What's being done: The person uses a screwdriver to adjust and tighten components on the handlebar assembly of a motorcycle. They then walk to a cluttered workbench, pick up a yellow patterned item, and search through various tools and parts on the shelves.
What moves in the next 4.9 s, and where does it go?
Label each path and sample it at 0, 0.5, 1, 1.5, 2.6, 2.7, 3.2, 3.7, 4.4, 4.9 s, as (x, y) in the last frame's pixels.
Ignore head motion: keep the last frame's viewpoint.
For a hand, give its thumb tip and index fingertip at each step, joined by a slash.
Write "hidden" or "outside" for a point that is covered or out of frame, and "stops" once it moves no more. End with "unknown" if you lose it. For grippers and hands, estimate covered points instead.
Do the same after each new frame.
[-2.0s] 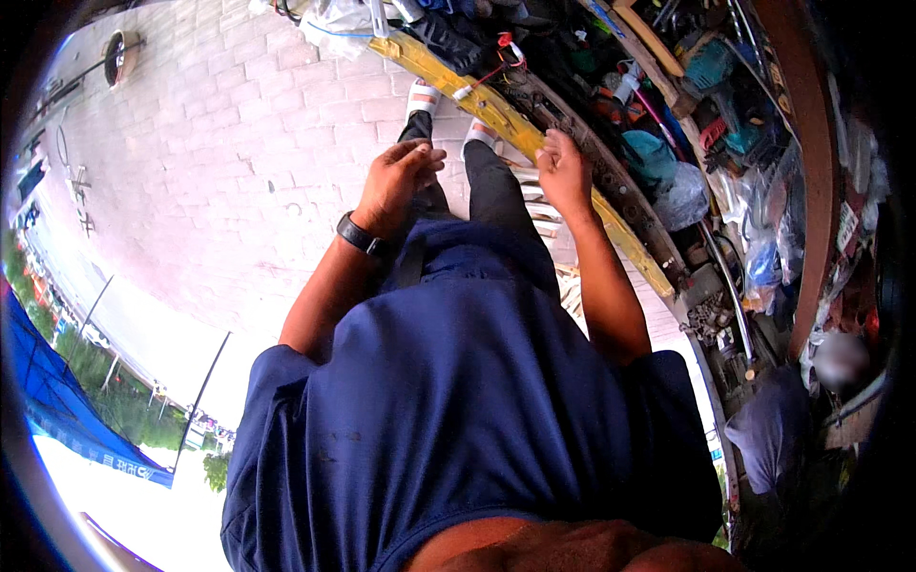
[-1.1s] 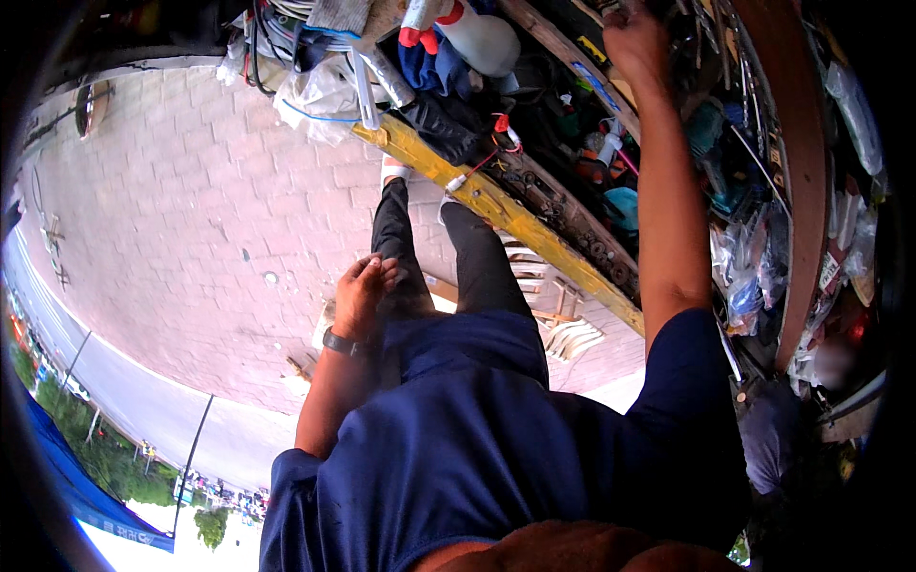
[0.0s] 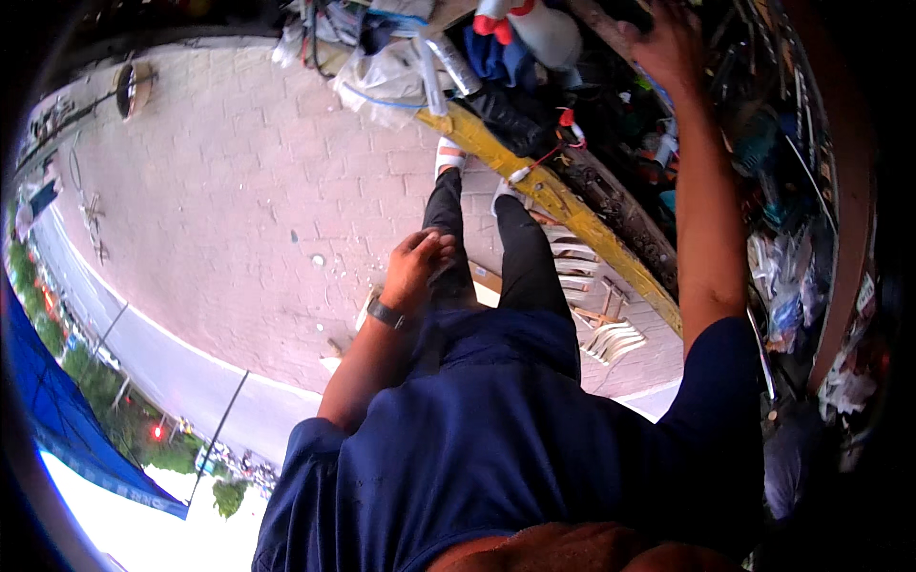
left hand: (434, 236)/(439, 231) (431, 235)/(437, 232) (440, 247)/(442, 238) (476, 253)/(479, 253) (464, 254)/(464, 253) (468, 255)/(467, 253) stops
right hand: (619, 24)/outside (631, 25)/outside (611, 227)/(633, 212) (612, 264)/(634, 250) (661, 226)/(658, 210) (662, 226)/(659, 210) (675, 215)/(671, 205) (673, 251)/(675, 246) (669, 254)/(676, 253) (682, 267)/(683, 260)

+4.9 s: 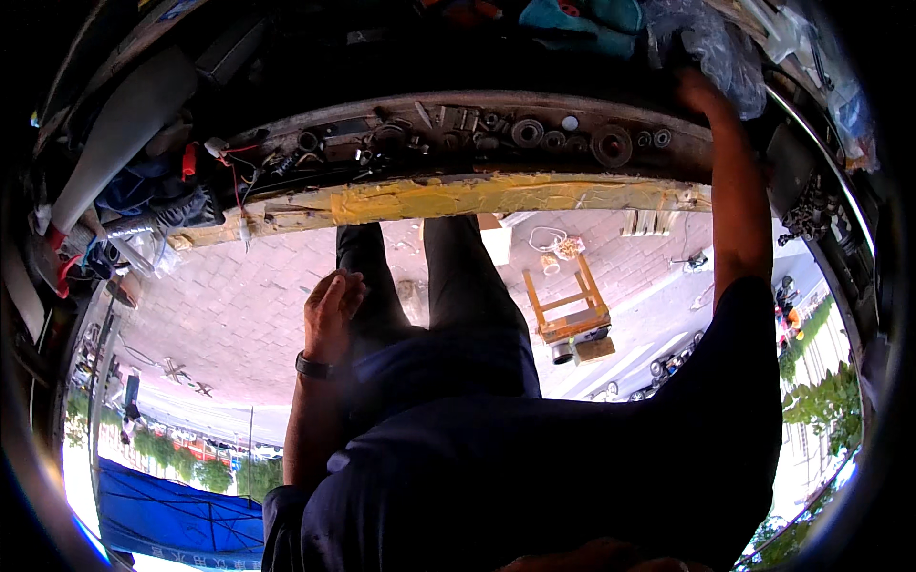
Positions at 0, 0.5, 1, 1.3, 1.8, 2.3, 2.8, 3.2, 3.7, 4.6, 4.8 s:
left hand: (335, 277)/(344, 270) (341, 279)/(350, 270) (343, 277)/(352, 268) (338, 275)/(348, 268) (338, 271)/(347, 265) (347, 271)/(357, 262) (345, 264)/(356, 256) (340, 267)/(351, 259) (354, 263)/(365, 256) (390, 254)/(398, 246) (390, 256)/(399, 249)
right hand: (672, 87)/(669, 77) (669, 74)/(668, 75) (681, 77)/(675, 68) (667, 77)/(657, 65) (603, 64)/(597, 61) (598, 58)/(585, 46) (529, 26)/(497, 6) (542, 23)/(507, 2) (544, 29)/(508, 7) (545, 23)/outside (550, 22)/outside

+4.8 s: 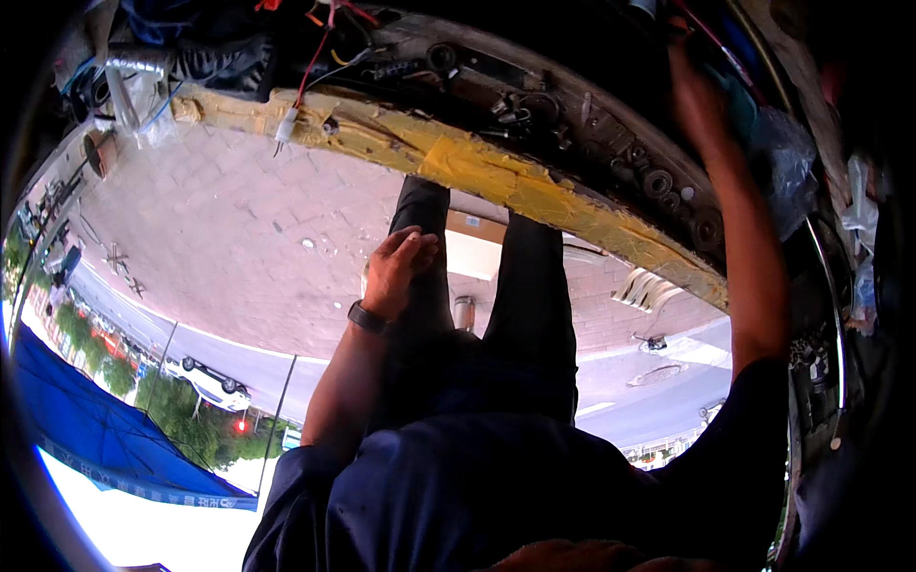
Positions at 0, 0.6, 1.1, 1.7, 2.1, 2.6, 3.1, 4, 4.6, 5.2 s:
rusty rectangular metal sheet: hidden hidden hidden (734, 88) (730, 214) (307, 477) (276, 426) (272, 299) (315, 289) (352, 262)
left hand: (414, 236)/(421, 231) (424, 233)/(430, 228) (432, 233)/(437, 228) (422, 236)/(433, 229) (519, 377)/(551, 260) (289, 479)/(372, 454) (265, 494)/(314, 452) (269, 325)/(300, 318) (335, 327)/(333, 310) (329, 288)/(357, 285)
right hand: (677, 88)/(672, 42) (679, 81)/(677, 35) (664, 94)/(660, 79) (768, 132)/(779, 141) (770, 325)/(763, 358) outside/(519, 571) (429, 459)/(481, 468) unknown

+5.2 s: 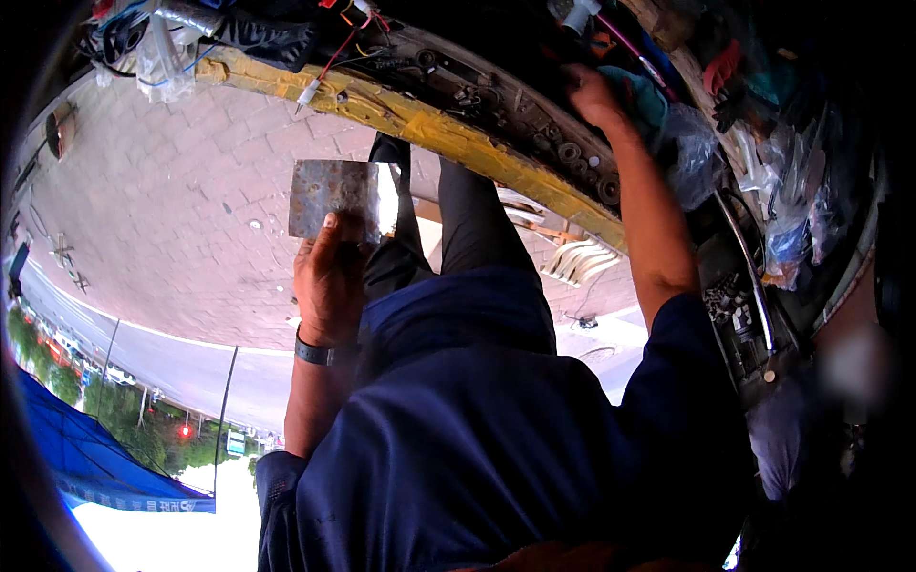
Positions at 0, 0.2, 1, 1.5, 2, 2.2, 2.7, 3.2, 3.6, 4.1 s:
rusty rectangular metal sheet: (343, 200) (347, 194) (365, 182) (364, 185) (372, 174) (379, 173) (379, 173) (394, 171) stops
left hand: (325, 220)/(345, 219) (331, 216)/(350, 214) (352, 198)/(370, 200) (353, 204)/(371, 207) (353, 192)/(371, 200) (360, 189)/(376, 198) (362, 188)/(377, 195) (376, 184)/(391, 194) stops
right hand: (567, 88)/(563, 67) (598, 87)/(603, 72) (505, 44)/(519, 19) (514, 43)/(524, 22) (587, 85)/(595, 63) (588, 87)/(592, 63) (590, 86)/(586, 64) (591, 86)/(586, 64) (595, 86)/(595, 68) (584, 90)/(583, 79)

